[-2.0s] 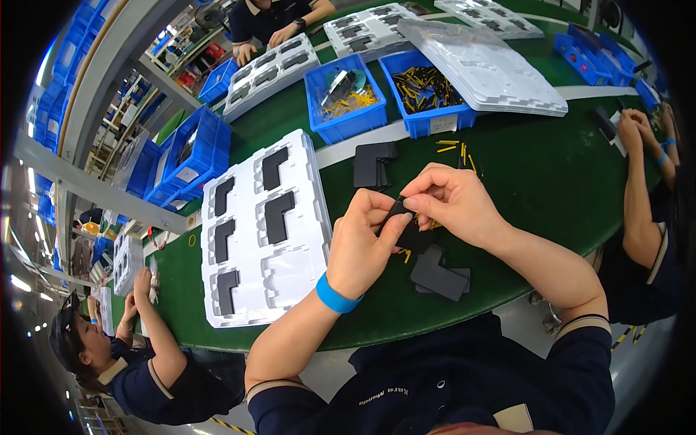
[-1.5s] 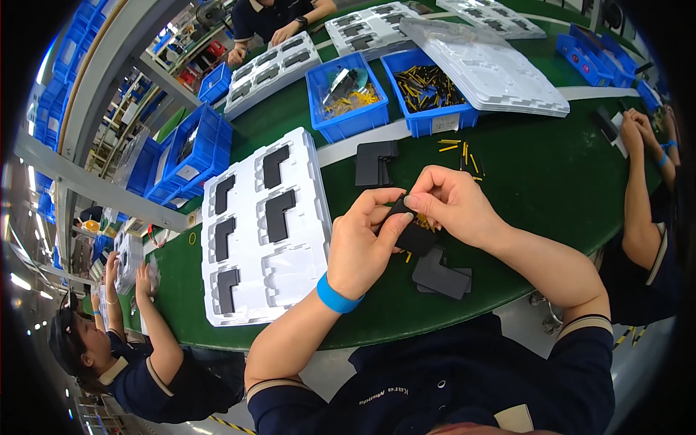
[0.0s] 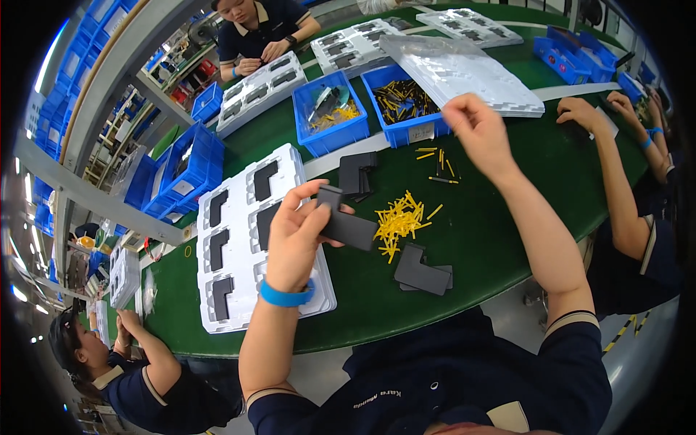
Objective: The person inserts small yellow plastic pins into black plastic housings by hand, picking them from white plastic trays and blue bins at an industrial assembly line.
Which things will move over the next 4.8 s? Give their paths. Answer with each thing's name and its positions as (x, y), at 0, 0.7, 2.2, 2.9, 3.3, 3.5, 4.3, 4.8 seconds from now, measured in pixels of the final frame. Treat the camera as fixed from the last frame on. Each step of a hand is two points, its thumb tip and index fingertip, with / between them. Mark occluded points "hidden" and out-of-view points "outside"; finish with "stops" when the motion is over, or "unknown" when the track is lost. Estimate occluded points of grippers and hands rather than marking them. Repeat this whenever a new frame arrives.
black L-shaped plastic housing: (344, 224) (275, 278) hidden hidden hidden hidden hidden hidden
white plastic tray: (468, 74) (452, 76) (261, 243) (256, 235) stops
black L-shaped plastic housing: (419, 273) (419, 273) (419, 273) (419, 273) (425, 269) (400, 219) (390, 222) (399, 223)
thin black and yellow pin: (443, 181) (443, 181) (443, 181) (443, 181) (436, 177) (436, 180) (438, 180) (414, 197)
left hand: (326, 211)/(324, 185) (270, 265)/(264, 259) (216, 285)/(200, 263) (393, 287)/(400, 241) (407, 276)/(410, 247) (393, 216)/(391, 198) (383, 200)/(392, 195) (392, 205)/(398, 199)
right hand: (445, 114)/(445, 113) (478, 76)/(476, 66) (427, 285)/(415, 250) (556, 408)/(557, 377) (441, 182)/(445, 169) (443, 182)/(445, 174) (445, 177)/(446, 173) (424, 195)/(421, 189)

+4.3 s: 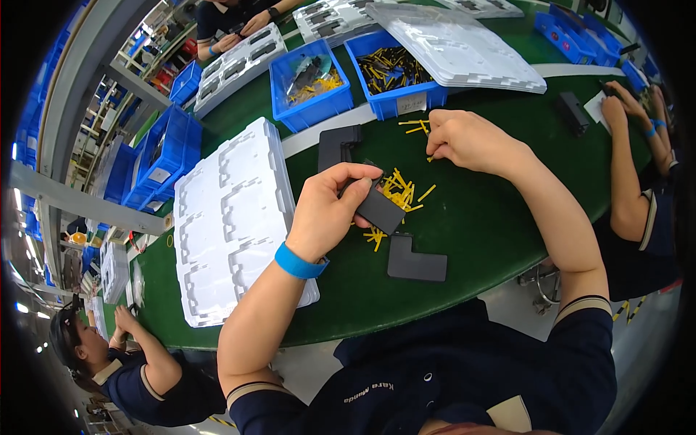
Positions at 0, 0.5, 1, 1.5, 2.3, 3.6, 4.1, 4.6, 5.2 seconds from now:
black L-shaped plastic housing: (375, 206) (385, 207) (381, 206) (379, 191) (380, 191) (380, 194) (378, 203) stops
thin black and yellow pin: (431, 158) (403, 178) (386, 171) (375, 157) (373, 159) hidden hidden hidden hidden
left hand: (367, 182)/(377, 175) (377, 187)/(384, 179) (376, 184)/(376, 186) (372, 183)/(364, 166) (375, 184)/(366, 168) (372, 184)/(365, 153) (368, 184)/(365, 155) (371, 188)/(364, 155) (361, 181)/(360, 151)
right hand: (438, 154)/(440, 150) (414, 176)/(411, 169) (396, 168)/(395, 159) (383, 160)/(381, 153) (381, 165)/(379, 161) (379, 157)/(389, 167) (380, 152)/(387, 169) (379, 165)/(388, 171) (380, 162)/(382, 165)

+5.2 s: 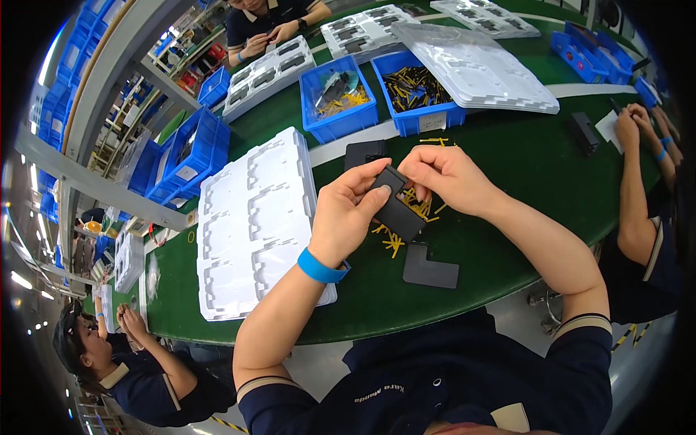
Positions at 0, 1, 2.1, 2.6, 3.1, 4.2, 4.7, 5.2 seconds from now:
black L-shaped plastic housing: (397, 209) (393, 211) (270, 162) stops
black L-shaped plastic housing: (427, 270) (427, 270) (427, 270) (427, 270) (427, 270) (427, 270) (433, 255) (401, 212)
thin black and yellow pin: hidden hidden (444, 156) (419, 191) (419, 196) (430, 173) (427, 181) (397, 175)
left hand: (385, 192)/(385, 164) (390, 197)/(389, 165) (268, 155)/(256, 150) (403, 200)/(396, 194) (407, 205)/(402, 202) (420, 271)/(417, 232) (420, 253)/(419, 219) (388, 195)/(382, 186)
right hand: (403, 175)/(404, 178) (399, 178)/(408, 186) (450, 156)/(452, 152) (431, 182)/(428, 179) (429, 195)/(429, 190) (431, 167)/(423, 160) (429, 174)/(426, 167) (405, 176)/(400, 164)

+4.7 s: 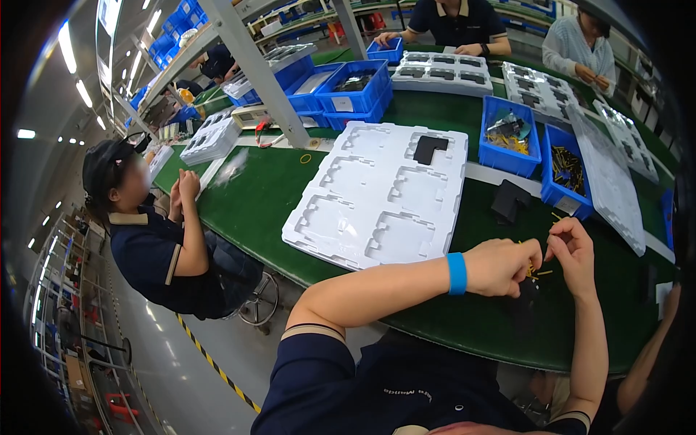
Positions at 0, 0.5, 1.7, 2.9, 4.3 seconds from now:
black L-shaped plastic housing: (525, 301) (527, 255) (533, 257) (531, 257) (369, 133)
thin black and yellow pin: (547, 245) (535, 226) (531, 230) hidden hidden
left hand: (512, 295)/(527, 269) (519, 236)/(517, 227) (521, 241)/(520, 229) (521, 235)/(525, 222) (364, 126)/(356, 119)
right hand: (552, 240)/(553, 233) (541, 230)/(541, 219) (536, 235)/(533, 232) (538, 234)/(536, 242) (557, 247)/(555, 238)

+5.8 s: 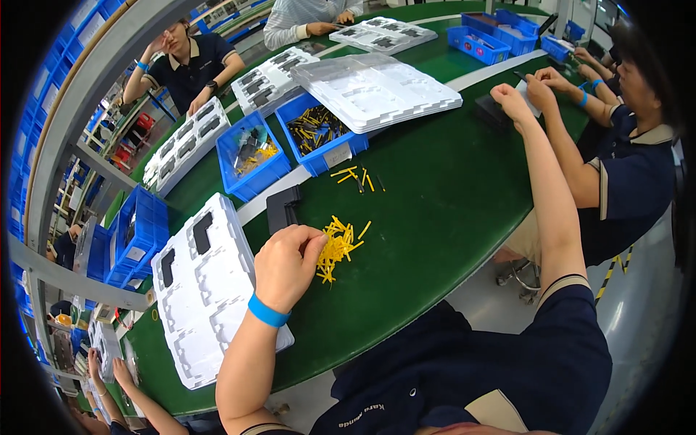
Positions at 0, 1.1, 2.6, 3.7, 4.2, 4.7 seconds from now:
stack of black housings: (493, 111) (378, 284) stops
black L-shaped plastic housing: hidden (367, 280) (301, 243) (304, 247) (244, 243) (178, 314)
left hand: (320, 238)/(315, 239) (354, 291)/(345, 248) (309, 233)/(299, 224) (309, 232)/(300, 209) (228, 234)/(224, 212) (170, 303)/(165, 298)
right hand: (487, 90)/(487, 94) (334, 188)/(330, 187) (311, 215)/(310, 213) (312, 214)/(322, 219) (360, 167)/(363, 168) (371, 181)/(374, 173)

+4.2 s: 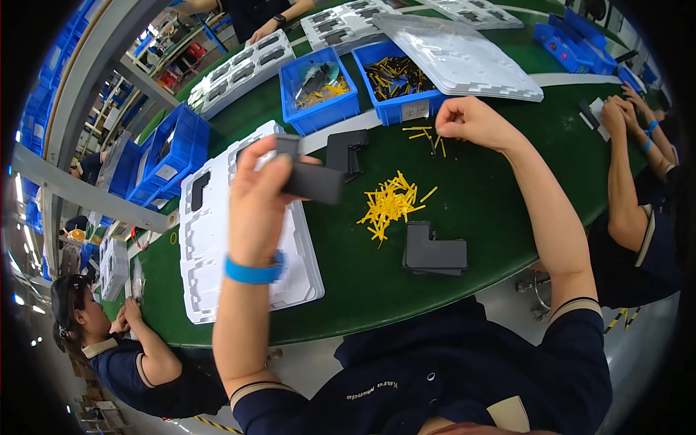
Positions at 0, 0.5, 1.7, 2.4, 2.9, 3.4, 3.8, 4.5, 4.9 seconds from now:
black L-shaped plastic housing: (307, 177) (198, 243) (200, 236) stops
black L-shaped plastic housing: (434, 250) (434, 250) (434, 250) (434, 250) (390, 186) stops
thin black and yellow pin: (438, 140) hidden (391, 175) (397, 143) (385, 149) (380, 151) (381, 152) hidden hidden
left hand: (280, 164)/(280, 141) (192, 230)/(187, 224) (380, 180)/(375, 176) (404, 256)/(408, 211) (381, 172)/(377, 164) (380, 173)/(373, 163) (380, 174)/(374, 161) (378, 174)/(376, 149) (375, 168)/(372, 142)
right hand: (434, 129)/(436, 130) (439, 147)/(444, 140) (402, 175)/(402, 170) (402, 147)/(397, 142) (396, 151)/(392, 149) (391, 152)/(387, 149) (390, 152)/(388, 150) (386, 153)/(392, 158) (392, 136)/(391, 154)

